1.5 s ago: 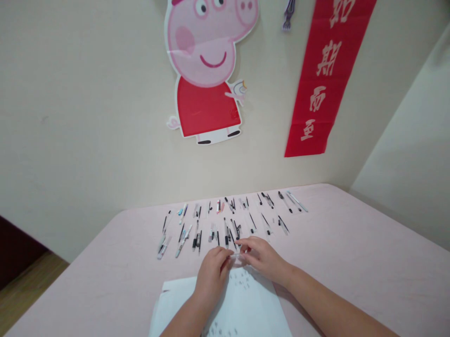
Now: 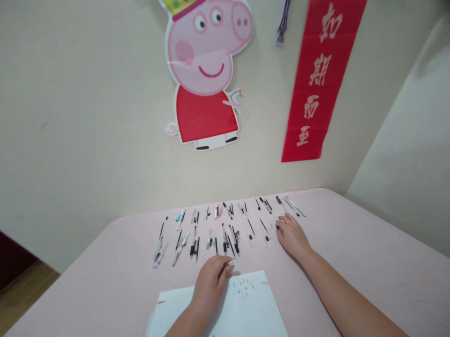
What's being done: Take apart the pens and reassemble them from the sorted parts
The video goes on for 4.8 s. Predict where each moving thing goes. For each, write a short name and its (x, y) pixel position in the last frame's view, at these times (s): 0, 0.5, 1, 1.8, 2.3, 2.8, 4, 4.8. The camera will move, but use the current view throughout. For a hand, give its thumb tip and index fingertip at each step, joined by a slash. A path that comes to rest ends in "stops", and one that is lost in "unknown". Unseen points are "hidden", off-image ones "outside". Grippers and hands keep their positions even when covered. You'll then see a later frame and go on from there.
small dark pen spring: hidden hidden hidden (278, 228) (278, 227) (243, 249) (240, 257) hidden
right hand: (279, 229)/(275, 227) (277, 228)/(274, 228) (279, 227)/(275, 230) (280, 230)/(273, 224) (278, 227)/(272, 224) (248, 245)/(243, 242) (241, 259)/(236, 253) (286, 230)/(285, 227)

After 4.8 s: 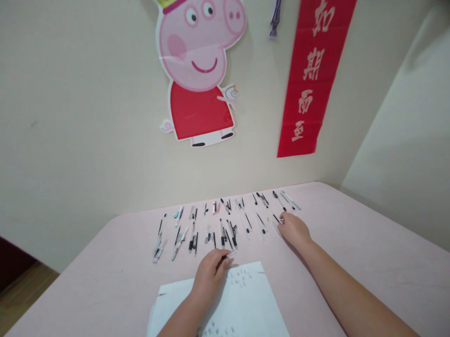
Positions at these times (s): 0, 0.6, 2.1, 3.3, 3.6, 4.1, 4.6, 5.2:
pen front section with dark grip: (224, 258) (217, 254) (218, 255) (219, 257) (221, 259) (223, 261) (218, 257) (213, 251)
black ink refill: (277, 219) (272, 213) (236, 247) (234, 249) (232, 252) (232, 254) (226, 241) (214, 232)
left hand: (226, 259)/(232, 255) (219, 254)/(224, 250) (220, 256)/(225, 249) (221, 259)/(227, 253) (225, 258)/(231, 254) (226, 261)/(233, 256) (226, 256)/(227, 252) (222, 248)/(219, 241)
right hand: (282, 223)/(281, 220) (279, 218)/(273, 215) (242, 243)/(235, 240) (242, 244)/(236, 241) (239, 248)/(234, 244) (238, 248)/(233, 243) (266, 220)/(260, 218) (271, 223)/(267, 225)

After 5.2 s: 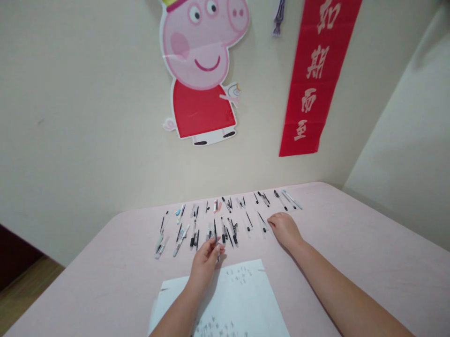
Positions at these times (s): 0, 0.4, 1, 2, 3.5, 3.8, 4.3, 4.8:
black ink refill: (215, 229) (219, 229) (228, 240) (233, 243) stops
translucent pen barrel: (279, 227) (279, 227) (279, 227) (279, 227) (273, 219) (260, 221) (249, 226) (248, 225)
small white pen clicker piece: (269, 221) (264, 219) (252, 226) (245, 233) hidden hidden hidden hidden
left hand: (222, 245)/(220, 239) (223, 246)/(220, 240) (223, 251)/(225, 245) stops
right hand: (271, 222)/(267, 224) (267, 221)/(261, 220) (251, 225)/(252, 231) (243, 235)/(245, 234) (271, 220)/(266, 215) (255, 222)/(253, 220) (252, 221)/(252, 220) (251, 222)/(251, 221)

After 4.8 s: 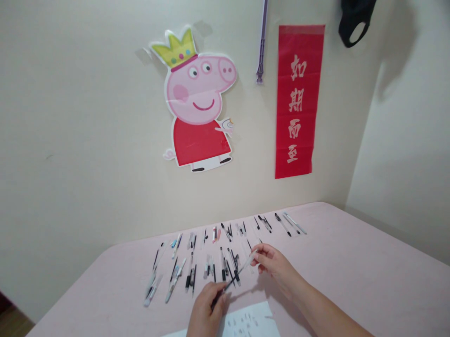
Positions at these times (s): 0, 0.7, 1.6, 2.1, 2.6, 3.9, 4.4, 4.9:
translucent pen barrel: (249, 259) (243, 268) (238, 279) (237, 283) stops
right hand: (252, 254)/(252, 252) (247, 261)/(249, 260) (241, 276)/(243, 271) (240, 280)/(244, 275) (240, 274)/(253, 288) (244, 272)/(253, 286) stops

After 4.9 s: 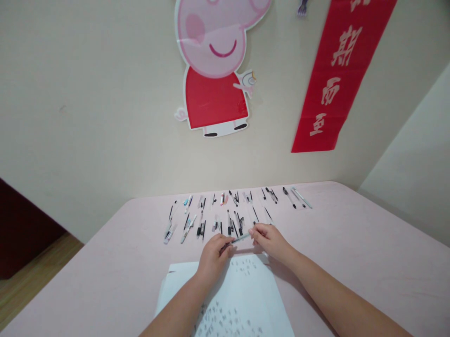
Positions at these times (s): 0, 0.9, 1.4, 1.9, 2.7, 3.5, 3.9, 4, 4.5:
pen front section with dark grip: (226, 247) (227, 246) (228, 248) (227, 247) (232, 247) (237, 247) (250, 231) (257, 227) (258, 226)
translucent pen barrel: (243, 238) (243, 236) (241, 238) (240, 235) (236, 236) (239, 247) (250, 237) (260, 239) (271, 236)
white paper with writing: (228, 300) (228, 300) (228, 300) (228, 300) (228, 300) (228, 300) (228, 300) outside (231, 326)
left hand: (229, 247)/(236, 241) (229, 245)/(236, 239) (231, 247)/(237, 241) (231, 247)/(235, 240) (229, 249)/(236, 243) (246, 268)/(242, 255) (240, 269)/(238, 244) (231, 277)/(230, 255) (217, 275)/(220, 268)
right hand: (249, 231)/(253, 240) (248, 229)/(251, 236) (247, 233)/(244, 234) (247, 228)/(241, 225) (242, 241)/(233, 223) (241, 240)/(232, 228) (249, 230)/(248, 222) (251, 227)/(251, 220) (250, 222)/(249, 218)

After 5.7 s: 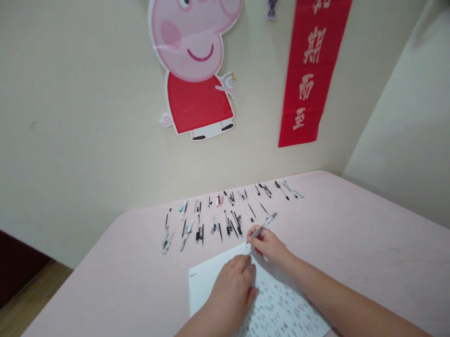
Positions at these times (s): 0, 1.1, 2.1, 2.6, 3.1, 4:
pen front section with dark grip: (255, 234) (254, 245) (255, 244) (256, 244) (256, 238) (267, 222)
translucent pen barrel: (267, 222) (265, 235) (265, 234) (265, 233) (269, 228) (279, 231)
white paper with writing: (253, 298) (251, 288) stops
right hand: (246, 240)/(249, 241) (253, 251)/(251, 252) (254, 251)/(251, 251) (254, 251)/(252, 252) (254, 244)/(252, 245) (260, 222)/(259, 220)

